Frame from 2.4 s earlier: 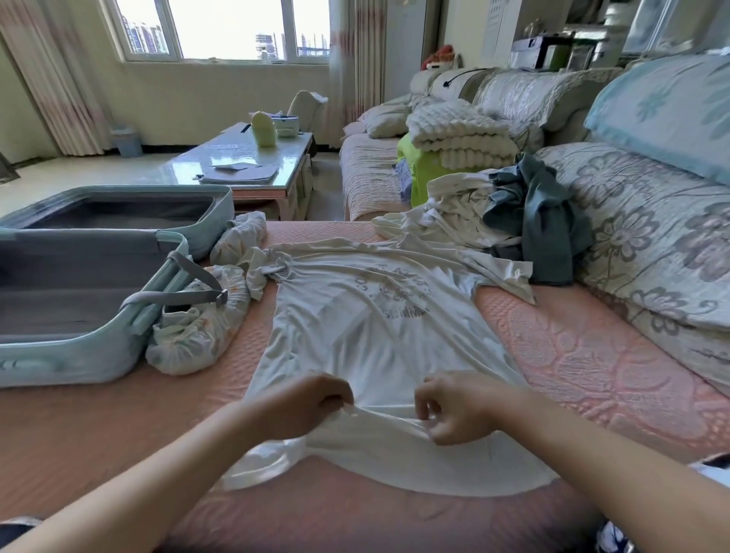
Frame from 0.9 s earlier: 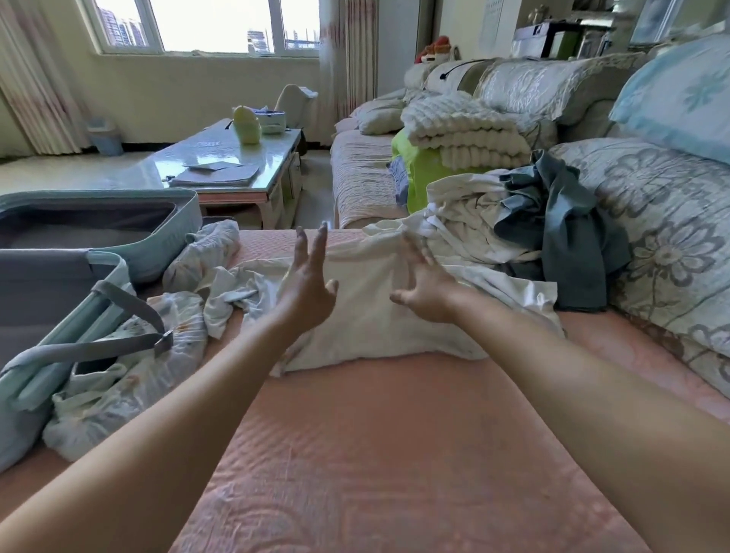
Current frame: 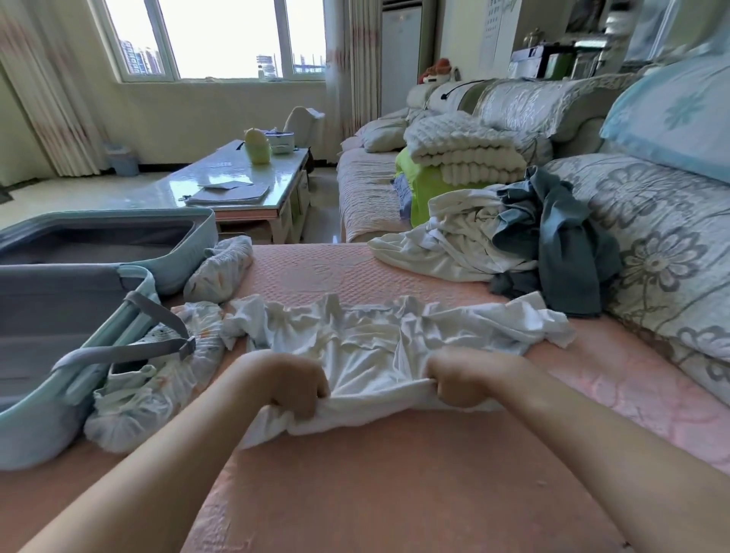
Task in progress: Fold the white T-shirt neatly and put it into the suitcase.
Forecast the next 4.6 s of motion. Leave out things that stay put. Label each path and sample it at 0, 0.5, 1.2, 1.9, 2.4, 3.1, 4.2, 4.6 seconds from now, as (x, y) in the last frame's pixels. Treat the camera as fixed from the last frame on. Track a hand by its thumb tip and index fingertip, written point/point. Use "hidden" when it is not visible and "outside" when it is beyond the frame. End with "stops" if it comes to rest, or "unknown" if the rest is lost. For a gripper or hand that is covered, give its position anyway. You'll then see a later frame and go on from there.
white T-shirt: (376, 359) (377, 399) (385, 381) (377, 364) (382, 372) (400, 359) (391, 376) (394, 386)
left hand: (300, 403)/(307, 408) (309, 399)/(316, 376) (409, 320)/(420, 312) (524, 373)/(534, 340) (552, 362)/(545, 376) (555, 319)/(563, 315) (537, 387)/(528, 400) (396, 325)/(398, 327)
right hand: (443, 387)/(437, 395) (432, 393)/(426, 360) (502, 318)/(536, 310) (612, 342)/(615, 321) (594, 366)/(591, 366) (651, 322)/(643, 317) (546, 358)/(532, 365) (483, 320)/(491, 318)

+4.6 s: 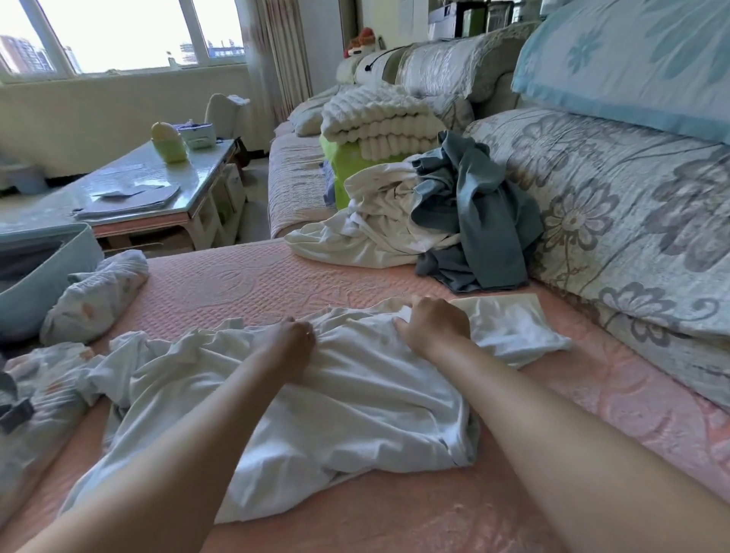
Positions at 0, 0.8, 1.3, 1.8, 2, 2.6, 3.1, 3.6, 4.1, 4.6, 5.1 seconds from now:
white T-shirt: (308, 405) (311, 397) (302, 399) (299, 408) (299, 417) (296, 409) (263, 428) (286, 427) (292, 425) (296, 420) (298, 422)
left hand: (305, 333)/(311, 334) (322, 321)/(323, 309) (337, 409)/(330, 392) (314, 498)/(320, 496) (325, 529)/(343, 503) (91, 483)/(94, 490) (38, 534)/(52, 519) (148, 375)/(165, 367) (155, 357)/(171, 339) (139, 356)/(158, 313) (261, 353)/(256, 322)
right hand: (400, 312)/(412, 306) (431, 296)/(429, 295) (413, 361)/(417, 324) (514, 384)/(492, 334) (452, 402)/(419, 365) (204, 533)/(206, 466) (185, 533)/(166, 530) (217, 360)/(204, 334) (228, 347)/(226, 313) (248, 351)/(248, 328) (308, 342)/(314, 314)

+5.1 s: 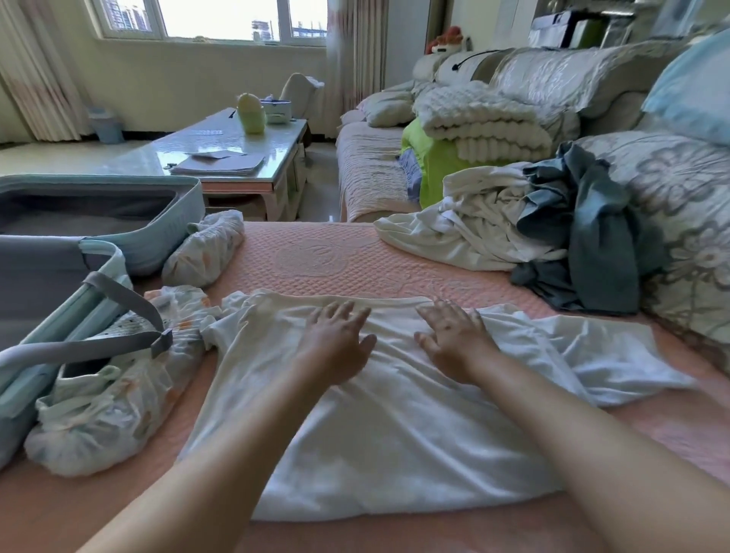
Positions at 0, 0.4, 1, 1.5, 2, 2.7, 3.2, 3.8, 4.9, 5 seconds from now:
white T-shirt: (399, 405) (379, 389) (377, 394) (357, 410) (349, 411) (351, 404) (347, 403) (329, 392) stops
left hand: (377, 331)/(368, 300) (538, 399)/(519, 351) (585, 423)/(595, 419) (416, 379)/(434, 363) (361, 352)/(381, 324) (306, 315)/(296, 306) (282, 310)/(294, 284) (383, 475)/(391, 441) (435, 401)/(445, 373) (447, 429)/(488, 416)
right hand: (417, 330)/(420, 303) (535, 346)/(527, 319) (623, 353)/(618, 345) (465, 270)/(452, 275) (441, 340)/(417, 329) (401, 319)/(389, 296) (394, 312)/(388, 294) (393, 421)/(390, 407) (414, 330)/(412, 308) (423, 324)/(419, 307)

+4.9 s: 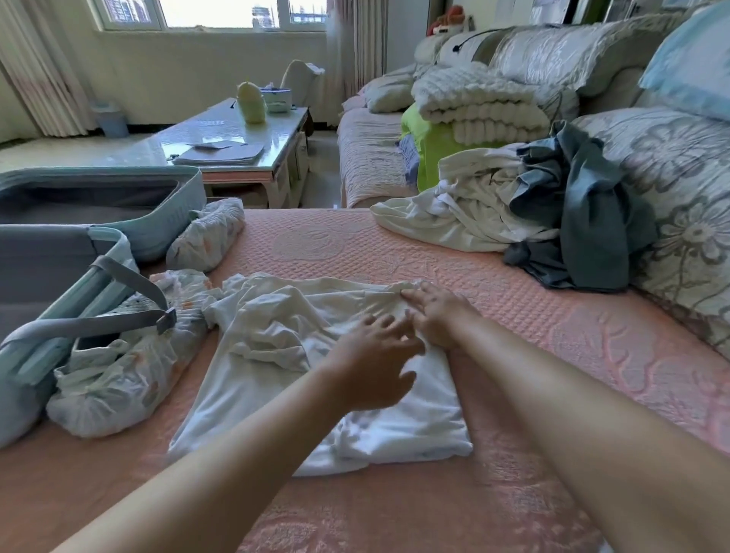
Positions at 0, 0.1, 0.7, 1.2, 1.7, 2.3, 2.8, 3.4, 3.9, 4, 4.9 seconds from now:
white T-shirt: (319, 365) (319, 366) (393, 366) (435, 381) (408, 377) (421, 373) (477, 382) (479, 379) (493, 371) (494, 371) (523, 373)
left hand: (420, 370)/(430, 345) (431, 396)/(470, 383) (526, 401)/(545, 415) (449, 359)/(435, 319) (319, 374)/(330, 361) (321, 386)/(316, 383) (452, 322)/(453, 321) (430, 370)/(430, 319) (482, 254)/(506, 223) (487, 285)/(512, 264) (545, 443)/(540, 442)
right hand: (404, 307)/(403, 287) (413, 302)/(411, 286) (483, 292)/(471, 292) (460, 330)/(454, 302) (368, 346)/(370, 320) (354, 415)/(357, 369) (494, 319)/(479, 292) (473, 355)/(477, 312) (573, 298)/(569, 284) (600, 337)/(617, 307) (592, 402)/(563, 401)

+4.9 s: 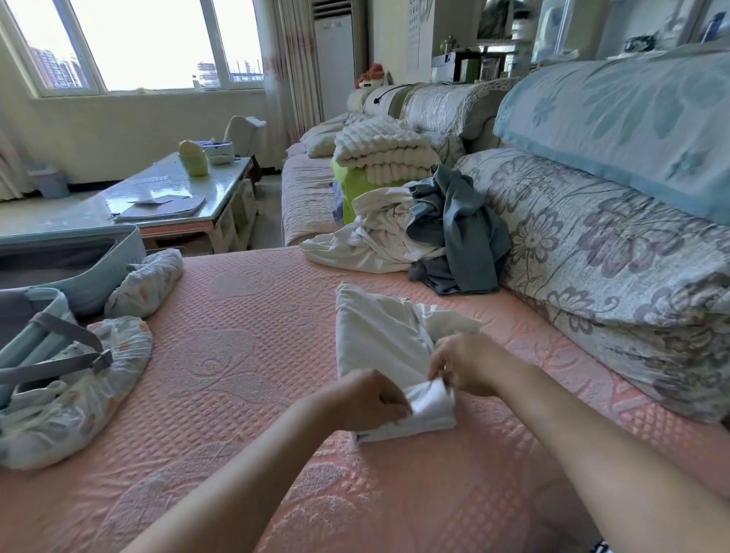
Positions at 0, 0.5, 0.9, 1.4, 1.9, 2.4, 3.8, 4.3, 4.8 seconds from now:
white T-shirt: (394, 359) (394, 368) (395, 376) (395, 371) (395, 363) (397, 361) (398, 365) (396, 364) (390, 361)
left hand: (406, 407)/(406, 409) (378, 302)/(390, 301) (380, 302)/(383, 299) (361, 303)/(365, 296) (385, 354)/(380, 323) (420, 372)/(412, 373) (473, 324)/(469, 319) (469, 287)/(477, 268) (471, 298)/(474, 297)
right hand: (445, 374)/(426, 377) (443, 305)/(443, 306) (449, 303)/(440, 286) (420, 300)/(408, 296) (402, 379)/(392, 335) (447, 343)/(441, 345) (481, 337)/(482, 337) (540, 326)/(526, 316) (498, 328)/(508, 326)

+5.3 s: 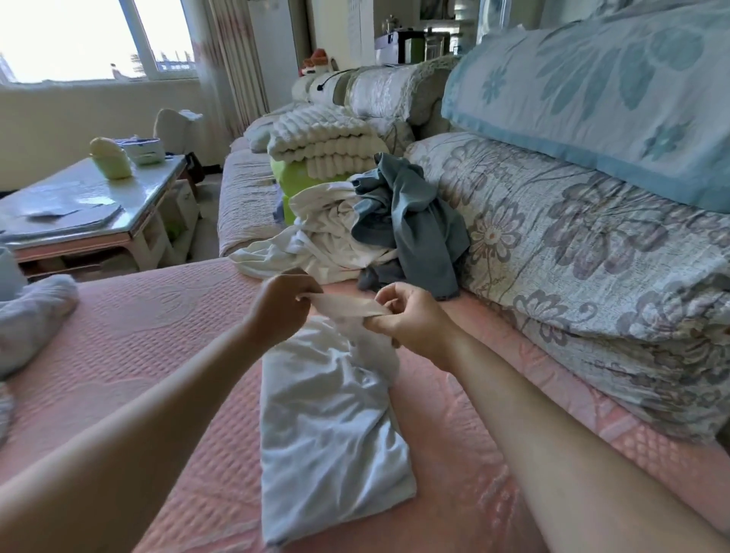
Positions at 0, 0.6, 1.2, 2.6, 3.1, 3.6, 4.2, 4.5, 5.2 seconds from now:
white T-shirt: (331, 422) (330, 419) (335, 418) (332, 420) (325, 418) (324, 419) (315, 392) (317, 378) (313, 368)
left hand: (297, 307)/(323, 301) (309, 407)/(307, 401) (288, 342)/(265, 355) (301, 399)/(286, 394) (269, 423)/(269, 437) (328, 467)/(318, 404) (273, 396)/(277, 402) (273, 344)/(273, 343) (304, 429)/(297, 369)
right hand: (360, 322)/(371, 310) (369, 389)/(345, 392) (329, 337)/(326, 339) (340, 383)/(335, 379) (344, 397)/(345, 385) (354, 444)/(342, 394) (359, 402)/(360, 414) (353, 346)/(355, 346) (351, 406)/(334, 350)

